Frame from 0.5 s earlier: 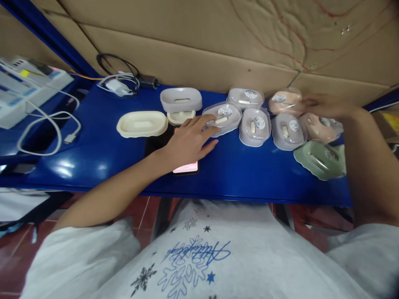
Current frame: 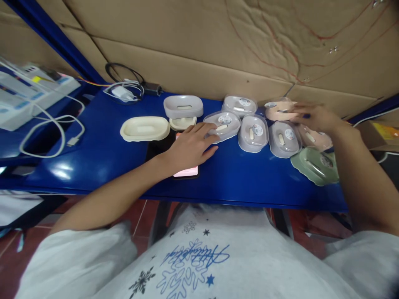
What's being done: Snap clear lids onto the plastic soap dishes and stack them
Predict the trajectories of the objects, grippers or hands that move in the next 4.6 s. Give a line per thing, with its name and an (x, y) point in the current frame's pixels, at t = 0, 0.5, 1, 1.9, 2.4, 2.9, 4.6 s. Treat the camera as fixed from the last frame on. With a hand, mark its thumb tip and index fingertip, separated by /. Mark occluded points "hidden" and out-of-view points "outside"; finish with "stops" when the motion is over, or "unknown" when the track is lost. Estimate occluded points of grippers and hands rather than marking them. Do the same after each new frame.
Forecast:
peach slotted soap dish: (282, 110) (307, 111) (231, 163) (255, 149) (251, 154) (237, 161) (234, 160)
cream soap dish base: (183, 123) (183, 123) (188, 122) (218, 109) (239, 171) (236, 176) hidden
left hand: (214, 145)/(217, 141) (207, 136)/(213, 131) (195, 122)/(186, 123) (203, 120)/(201, 121) (223, 174)/(219, 176) (223, 172)/(229, 174) (222, 174)/(225, 174)
right hand: (291, 118)/(288, 113) (312, 128)/(311, 124) (237, 181)/(228, 172) (263, 152)/(261, 154) (259, 167)/(258, 162) (243, 180)/(237, 174) unknown

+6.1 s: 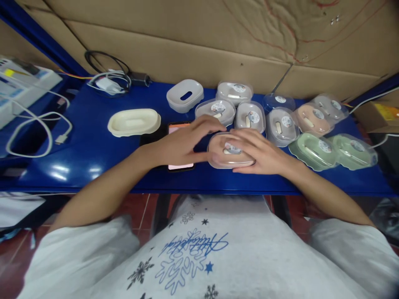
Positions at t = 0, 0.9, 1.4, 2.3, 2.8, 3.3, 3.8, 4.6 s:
peach slotted soap dish: (230, 151) (240, 81) stops
cream soap dish base: (134, 123) (134, 123) (140, 124) (222, 151) (232, 157) (225, 155) (231, 153) (224, 154)
grey slotted soap dish: (185, 96) (185, 96) (185, 96) (185, 96) (185, 96) (187, 93) (246, 124) (225, 150)
clear lid with sticker: (231, 148) (242, 76) stops
clear lid with sticker: (279, 103) hidden hidden (295, 77) (262, 114) (264, 110) stops
left hand: (217, 159)/(227, 132) (195, 121)/(198, 107) (166, 118)/(156, 105) (225, 174)/(233, 138) (241, 159)/(235, 143) (191, 107)/(183, 103) (212, 140)/(221, 132) (215, 165)/(217, 158)
right hand: (235, 171)/(225, 137) (244, 89)/(246, 62) unknown

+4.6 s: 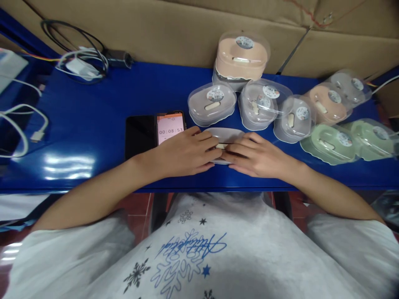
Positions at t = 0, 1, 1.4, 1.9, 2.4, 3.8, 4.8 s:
peach slotted soap dish: (242, 59) (242, 59) (242, 59) (242, 59) (242, 59) (242, 59) (255, 62)
grey slotted soap dish: (223, 145) (227, 140) (226, 140) (222, 139) (220, 138) (161, 76) (164, 75)
clear lid with sticker: (244, 50) (244, 50) (244, 50) (244, 50) (244, 50) (244, 50) (261, 52)
clear lid with sticker: (267, 99) (229, 133) (225, 136) (220, 137) (217, 135) (151, 67) (121, 53)
grey slotted soap dish: (257, 110) (257, 110) (257, 110) (257, 110) (257, 110) (258, 110) (264, 131)
clear lid with sticker: (260, 105) (260, 105) (260, 105) (260, 105) (260, 105) (261, 104) (266, 127)
left hand: (212, 161)/(214, 153) (214, 152)/(230, 134) (217, 155)/(229, 135) (213, 155)/(219, 139) (212, 154)/(224, 134) (167, 80)/(154, 65) (171, 91)/(171, 81)
right hand: (231, 165)/(219, 156) (242, 150)/(237, 125) (233, 158)/(224, 134) (231, 158)/(219, 132) (230, 158)/(218, 132) (256, 113)/(251, 94) (260, 71)/(265, 48)

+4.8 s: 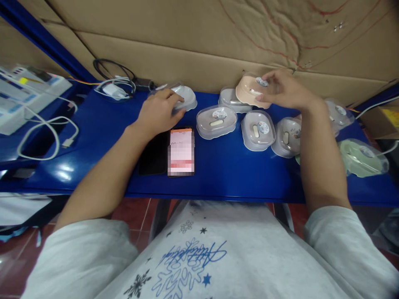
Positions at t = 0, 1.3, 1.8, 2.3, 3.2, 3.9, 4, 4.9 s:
peach slotted soap dish: (254, 91) (258, 108) hidden hidden hidden hidden (300, 105) (300, 105)
grey slotted soap dish: (181, 99) (180, 100) (179, 101) (182, 103) (175, 86) (172, 96) stops
clear lid with sticker: (162, 90) (152, 102) stops
clear lid with sticker: (234, 96) (234, 96) (234, 96) (234, 96) (234, 96) (236, 92) (243, 86) (265, 114)
left hand: (185, 110)/(185, 103) (181, 112)/(185, 103) (182, 114)/(184, 104) (185, 109)/(186, 103) (180, 93)/(180, 87) (202, 120)/(206, 117) (202, 121)/(206, 117) (208, 132)/(210, 119)
right hand: (258, 98)/(261, 82) (263, 117)/(261, 113) unknown

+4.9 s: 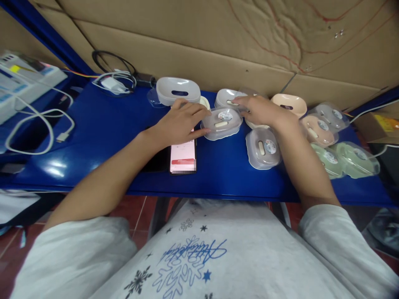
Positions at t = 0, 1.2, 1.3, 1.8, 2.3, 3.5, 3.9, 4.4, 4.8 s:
grey slotted soap dish: (221, 124) (221, 124) (221, 124) (221, 124) (221, 124) (218, 127) (222, 123) (230, 106) (241, 102)
clear lid with sticker: (223, 119) (224, 120) (224, 120) (224, 120) (223, 119) (202, 99) (206, 97) (213, 103) (213, 103)
grey slotted soap dish: (232, 100) (235, 102) (236, 100) (249, 95) (268, 87) (278, 105) stops
cream soap dish base: hidden (233, 107) (233, 106) (247, 108) (250, 117) stops
left hand: (210, 130)/(213, 118) (211, 133)/(215, 119) (211, 133)/(215, 119) (211, 133)/(214, 118) (211, 133)/(214, 118) (203, 112)/(197, 93) (206, 116)/(207, 99) (215, 136)/(216, 125) (213, 143)/(212, 142)
right hand: (239, 113)/(227, 105) (243, 103)/(239, 105) (241, 102)/(239, 105) (240, 99)/(246, 94) (261, 96)/(263, 88) (224, 137)/(214, 133) (222, 129)/(219, 129) (234, 113)/(229, 109) (260, 105)/(250, 98)

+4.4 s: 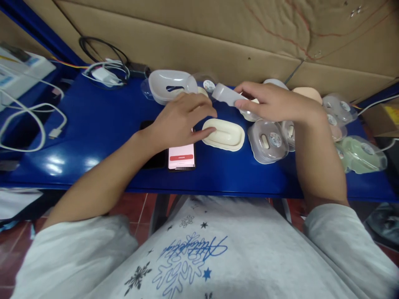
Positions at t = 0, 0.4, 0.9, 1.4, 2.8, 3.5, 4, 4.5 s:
grey slotted soap dish: (231, 96) (243, 92) (258, 90) stops
cream soap dish base: (223, 135) (224, 129) (218, 71) (228, 79) stops
grey slotted soap dish: (267, 142) (267, 142) (254, 140) (254, 140) (199, 70) (188, 71) stops
clear lid with sticker: (270, 139) (270, 139) (256, 136) (266, 125) (268, 83) stops
cream soap dish base: hidden hidden hidden hidden (234, 144) (236, 76) (241, 75) (241, 75)
grey soap dish with clear lid: (289, 134) (289, 134) (289, 134) (289, 134) (289, 134) (289, 134) (299, 132) (253, 153)
left hand: (214, 130)/(215, 119) (213, 137)/(212, 137) (215, 84)/(210, 83) (233, 145)/(245, 131) (197, 75)/(193, 66) (186, 76)/(181, 61) (200, 116)/(205, 96) (224, 163)/(245, 143)
right hand: (235, 105)/(230, 101) (264, 96)/(252, 88) (252, 156)/(240, 137) (257, 139)/(255, 117) (239, 158)/(234, 157) (241, 83)/(233, 79) (274, 149)/(284, 124) (251, 163)/(240, 141)

